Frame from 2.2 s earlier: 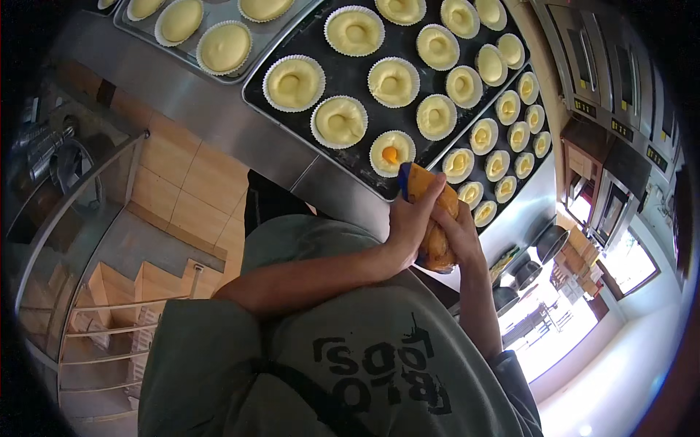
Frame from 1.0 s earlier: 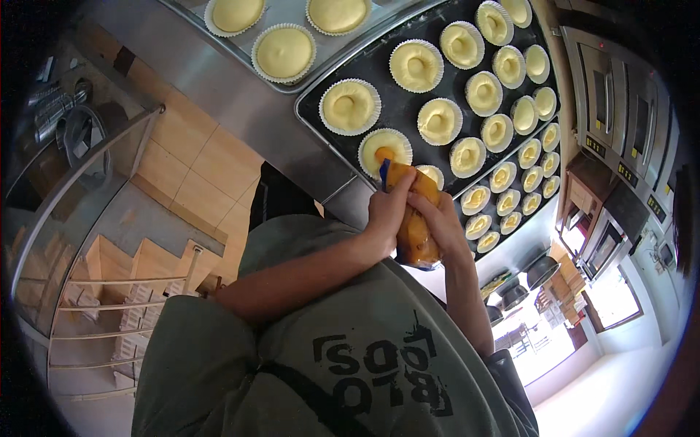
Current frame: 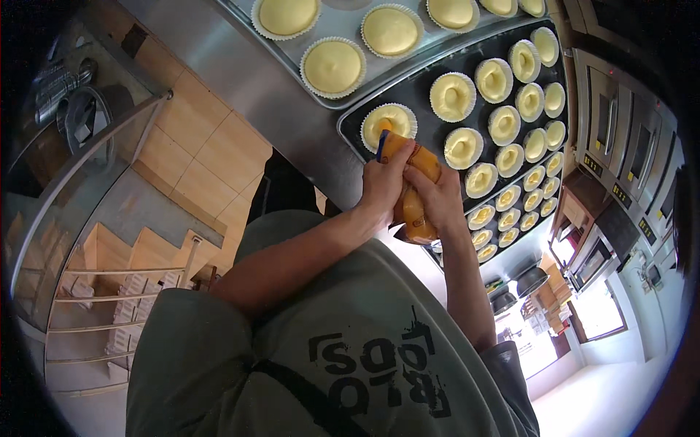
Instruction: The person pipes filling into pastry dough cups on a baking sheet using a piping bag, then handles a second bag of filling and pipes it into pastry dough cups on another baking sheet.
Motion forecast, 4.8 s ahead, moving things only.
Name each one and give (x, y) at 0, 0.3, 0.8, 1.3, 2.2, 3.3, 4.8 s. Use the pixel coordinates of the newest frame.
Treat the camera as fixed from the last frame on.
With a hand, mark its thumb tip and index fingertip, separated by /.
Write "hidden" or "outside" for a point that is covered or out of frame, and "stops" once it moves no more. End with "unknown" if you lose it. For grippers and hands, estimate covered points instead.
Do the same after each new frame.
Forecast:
orange and blue piping bag of filling: (413, 188) (411, 187) (427, 203) (470, 226) (461, 205) (469, 228) (470, 160)
left hand: (407, 142)/(413, 152) (403, 139)/(409, 152) (441, 169)/(430, 178) (491, 197)/(478, 204) (473, 165)/(469, 175) (483, 192)/(479, 201) (462, 108)/(466, 121)
right hand: (408, 171)/(410, 167) (405, 163)/(404, 160) (438, 211)/(430, 185) (474, 227)/(469, 214) (472, 183)/(459, 184) (487, 206)/(475, 204) (476, 123)/(463, 134)

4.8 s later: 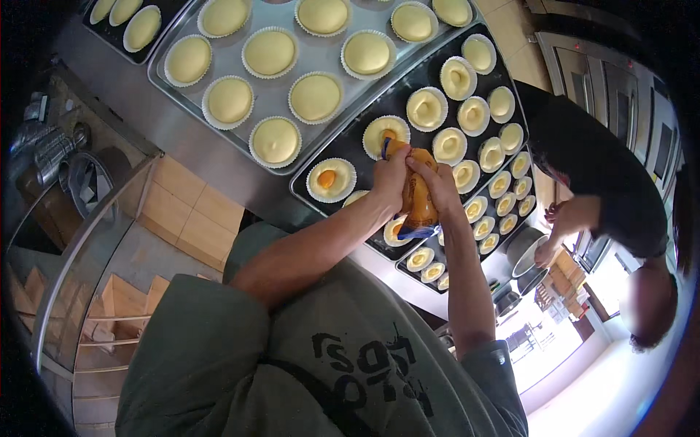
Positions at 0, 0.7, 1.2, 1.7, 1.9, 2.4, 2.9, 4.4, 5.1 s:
orange and blue piping bag of filling: (418, 190) (440, 189) (454, 161) (454, 161) (461, 167) (472, 192) (467, 192) (476, 214) (486, 239)
left hand: (404, 143)/(413, 152) (436, 142)/(436, 155) (451, 112)/(455, 122) (445, 119)/(449, 126) (456, 124)/(453, 132) (485, 161)/(475, 175) (469, 159)/(471, 164) (476, 178)/(476, 186) (507, 219)/(494, 218)
right hand: (413, 158)/(408, 168) (449, 171)/(436, 171) (456, 129)/(448, 136) (453, 131)/(444, 133) (464, 138)/(451, 138) (484, 165)/(468, 167) (476, 162)/(463, 162) (481, 194)/(471, 186) (500, 235)/(479, 216)

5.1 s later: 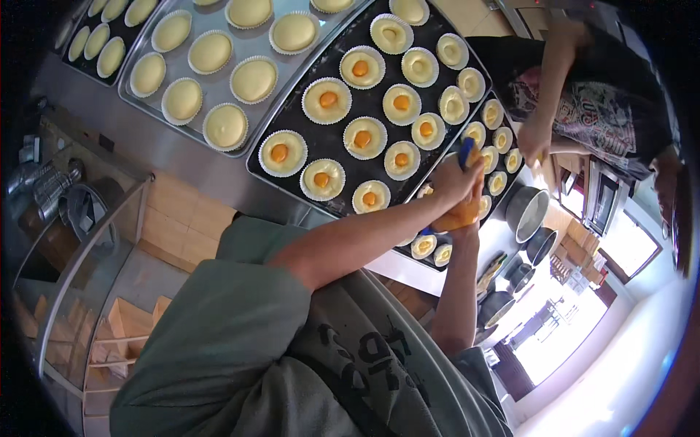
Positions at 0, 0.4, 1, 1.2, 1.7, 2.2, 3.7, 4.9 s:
orange and blue piping bag of filling: (466, 191) (445, 260) (415, 359) (407, 388) (366, 419) (365, 425) (355, 425) (355, 406)
left hand: (482, 163)/(470, 167) (484, 273)/(472, 253) (418, 390)/(432, 367) (401, 409)/(415, 395) (357, 431)/(370, 429) outside/(365, 434) (352, 435)/(368, 431) (353, 423)/(359, 414)
right hand: (480, 183)/(452, 168) (428, 306)/(434, 240) (379, 354)/(406, 333) (385, 383)/(406, 373) (357, 412)/(370, 402) (357, 419)/(369, 405) (346, 418)/(363, 409) (338, 403)/(355, 389)

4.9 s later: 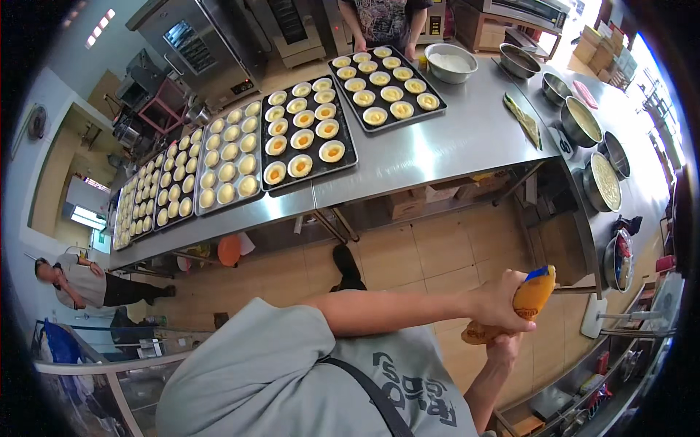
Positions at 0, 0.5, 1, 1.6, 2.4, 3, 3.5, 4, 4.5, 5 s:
orange and blue piping bag of filling: (518, 306) (493, 263) (375, 156) (344, 90) (345, 90) (344, 82) (314, 94) (316, 97) (296, 86) (292, 103)
left hand: (530, 325)/(527, 304) (506, 284)/(498, 268) (381, 155)/(396, 147) (337, 71)/(349, 79) (328, 95)/(338, 89) (326, 86)/(337, 80) (297, 96)/(308, 93) (301, 101)/(310, 97) (280, 92)/(293, 88) (278, 110)/(285, 104)
right hand: (497, 332)/(512, 299) (473, 293)/(481, 261) (365, 179)/(363, 171) (337, 87)/(347, 95) (327, 90)/(342, 93) (330, 82)/(342, 86) (299, 94)/(312, 97) (298, 98)/(312, 100) (281, 89)/(296, 91) (271, 106)/(286, 107)

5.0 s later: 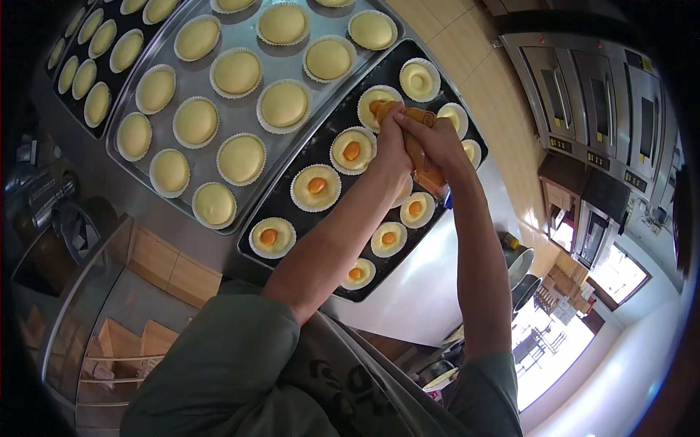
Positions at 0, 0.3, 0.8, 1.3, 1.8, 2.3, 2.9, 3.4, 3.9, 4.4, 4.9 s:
orange and blue piping bag of filling: (421, 151) (425, 149) (465, 134) (448, 122) (491, 155) (469, 164) (491, 172) (477, 199) (475, 200) (503, 240) (443, 344)
left hand: (396, 101)/(415, 108) (403, 102)/(422, 109) (449, 81)/(460, 92) (427, 76)/(443, 83) (488, 103)/(492, 116) (460, 119)/(473, 129) (484, 124)/(488, 135) (477, 157)/(480, 166) (476, 158)/(479, 167) (528, 238)/(518, 234) (458, 393)/(460, 371)
right hand: (400, 114)/(410, 135) (404, 115)/(414, 133) (459, 99)/(452, 113) (436, 84)/(442, 107) (494, 127)/(484, 139) (469, 134)/(467, 147) (491, 146)/(483, 156) (482, 169)/(476, 181) (478, 171)/(475, 182) (504, 251)/(499, 234) (361, 330)/(373, 309)

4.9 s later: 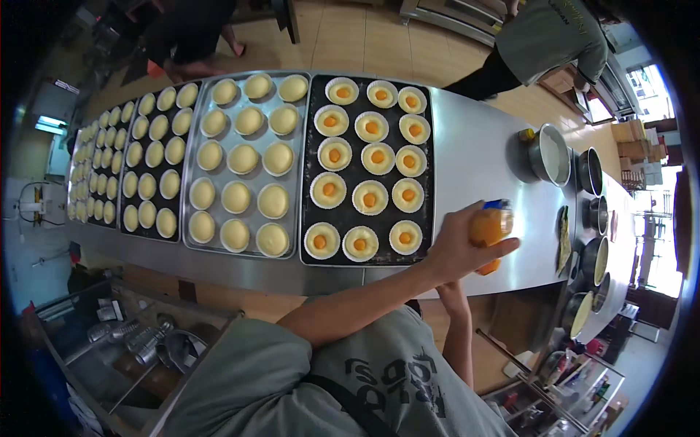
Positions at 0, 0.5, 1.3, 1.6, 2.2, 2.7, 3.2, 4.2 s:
orange and blue piping bag of filling: (490, 229) (286, 329) (289, 403) (270, 403) (227, 338) (195, 266) (182, 259) (264, 330)
left hand: (514, 244)/(501, 225) (273, 316)/(259, 301) (258, 407)/(256, 397) (244, 406)/(240, 398) (200, 332)/(200, 323) (173, 246)/(179, 240) (164, 238)/(170, 232) (230, 310)/(237, 298)
right hand: (430, 277)/(433, 257) (420, 244)/(416, 245) (424, 240)/(418, 249) (431, 236)/(423, 248) (435, 255)/(427, 259) (403, 264)/(402, 257) (395, 253)/(393, 248) (419, 297)/(416, 294)

